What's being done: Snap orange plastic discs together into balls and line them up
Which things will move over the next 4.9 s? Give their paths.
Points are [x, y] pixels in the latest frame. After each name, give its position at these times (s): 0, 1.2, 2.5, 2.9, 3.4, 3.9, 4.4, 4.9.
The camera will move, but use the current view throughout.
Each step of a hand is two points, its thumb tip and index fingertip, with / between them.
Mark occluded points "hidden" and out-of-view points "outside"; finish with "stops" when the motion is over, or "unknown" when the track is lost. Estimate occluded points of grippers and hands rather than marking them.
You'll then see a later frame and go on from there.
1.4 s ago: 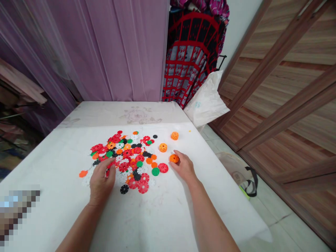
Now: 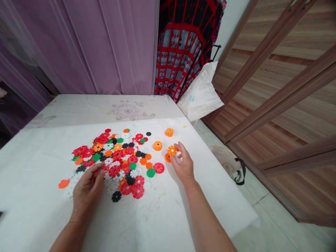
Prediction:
orange plastic disc: [172, 150] [159, 144] [158, 145] [158, 145] hidden hidden hidden hidden
stack of orange discs: [158, 146] [158, 146] [158, 146] [158, 146] [158, 145] [167, 141] [165, 140] [162, 141]
right hand: [173, 156]/[178, 142] [158, 149]/[160, 135] [166, 147]/[168, 135] [160, 151]/[164, 135] [158, 149]/[161, 134] [167, 145]/[174, 130] [164, 145]/[172, 130] [161, 146]/[166, 131]

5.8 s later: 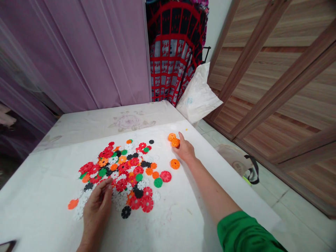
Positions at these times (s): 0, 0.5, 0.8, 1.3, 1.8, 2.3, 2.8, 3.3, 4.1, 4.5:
stack of orange discs: [175, 164] [175, 164] [175, 164] [175, 164] [175, 163] [175, 163] [174, 156] stops
right hand: [174, 147]/[180, 133] [174, 145]/[179, 133] [174, 144]/[179, 133] [177, 150]/[181, 135] [178, 167]/[177, 152] [177, 168]/[175, 153] [175, 159]/[176, 145] [172, 144]/[182, 134] [173, 145]/[180, 135] [173, 145]/[180, 136]

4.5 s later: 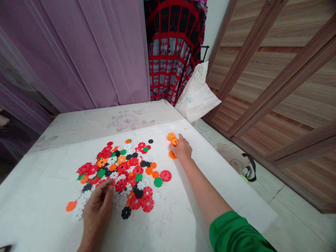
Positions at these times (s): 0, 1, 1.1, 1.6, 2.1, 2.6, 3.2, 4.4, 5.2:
stack of orange discs: [172, 155] [172, 155] [172, 155] [172, 155] [172, 155] [173, 154] [174, 154] [165, 157] [165, 157]
left hand: [111, 187]/[111, 182] [112, 188]/[111, 183] [112, 188]/[111, 183] [112, 187]/[111, 183] [112, 188]/[111, 182] [112, 187]/[111, 182] [112, 187]/[112, 183] [102, 188]/[105, 183] [112, 191]/[115, 182]
right hand: [172, 144]/[179, 135] [169, 136]/[169, 130] [170, 137]/[169, 132] [171, 138]/[171, 135] [172, 133]/[175, 130] [173, 159]/[175, 150] [172, 158]/[173, 149] [172, 155]/[170, 152] [173, 153]/[172, 152]

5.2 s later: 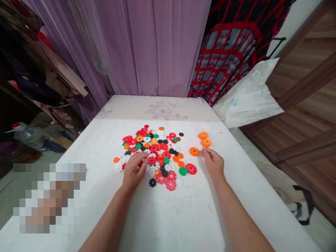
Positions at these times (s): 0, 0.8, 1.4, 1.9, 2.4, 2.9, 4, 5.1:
orange plastic disc: hidden hidden [157, 172] [157, 172] [154, 171] [152, 161] [148, 153] [148, 154]
left hand: [146, 160]/[148, 156] [154, 168]/[154, 156] [155, 176]/[155, 168] [152, 172]/[153, 169] [153, 174]/[155, 168] [155, 162]/[150, 160] [150, 155]/[148, 154] [150, 155]/[149, 156]
right hand: [204, 150]/[202, 149] [177, 165]/[173, 159] [169, 171]/[165, 168] [167, 173]/[163, 170] [166, 173]/[163, 170] [166, 172]/[163, 169] [178, 165]/[173, 165] [174, 169]/[170, 170]

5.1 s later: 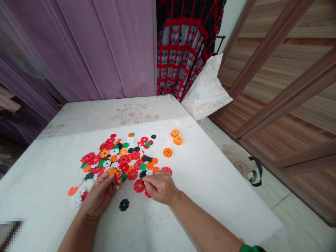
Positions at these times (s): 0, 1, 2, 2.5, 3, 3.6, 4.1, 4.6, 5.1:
orange plastic disc: [114, 173] [133, 173] [143, 173] [146, 173] [146, 175] [145, 173] [148, 173] [149, 176] [152, 173]
left hand: [115, 175]/[116, 174] [132, 176]/[134, 171] [141, 175]/[139, 180] [140, 176]/[143, 172] [140, 174]/[139, 184] [139, 175]/[139, 181] [142, 180]/[142, 180] [139, 182]/[143, 181] [140, 180]/[143, 175]
right hand: [146, 182]/[142, 184] [147, 175]/[143, 173] [146, 181]/[143, 167] [147, 179]/[145, 169] [147, 171]/[149, 186] [149, 170]/[150, 182] [148, 174]/[148, 184] [147, 182]/[144, 175] [152, 179]/[150, 167]

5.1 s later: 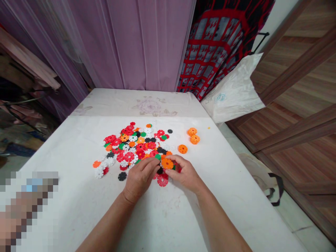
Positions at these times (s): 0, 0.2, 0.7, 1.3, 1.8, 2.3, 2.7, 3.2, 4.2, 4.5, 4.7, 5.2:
orange plastic disc: [167, 163] [184, 146] stops
left hand: [155, 167]/[158, 163] [150, 161]/[152, 154] [147, 162]/[150, 155] [147, 163]/[151, 155] [147, 163]/[150, 156] [148, 163]/[150, 156] [148, 164]/[150, 156] [146, 163]/[148, 155] [134, 158]/[136, 153] [143, 167]/[145, 155] [146, 170]/[150, 160] [143, 161]/[147, 157]
right hand: [167, 169]/[165, 158] [181, 152]/[183, 144] [181, 151]/[184, 145] [181, 151]/[184, 145] [181, 151]/[184, 146] [180, 151]/[184, 145] [180, 151]/[183, 145] [189, 148]/[187, 148] [194, 148]/[191, 157] stops

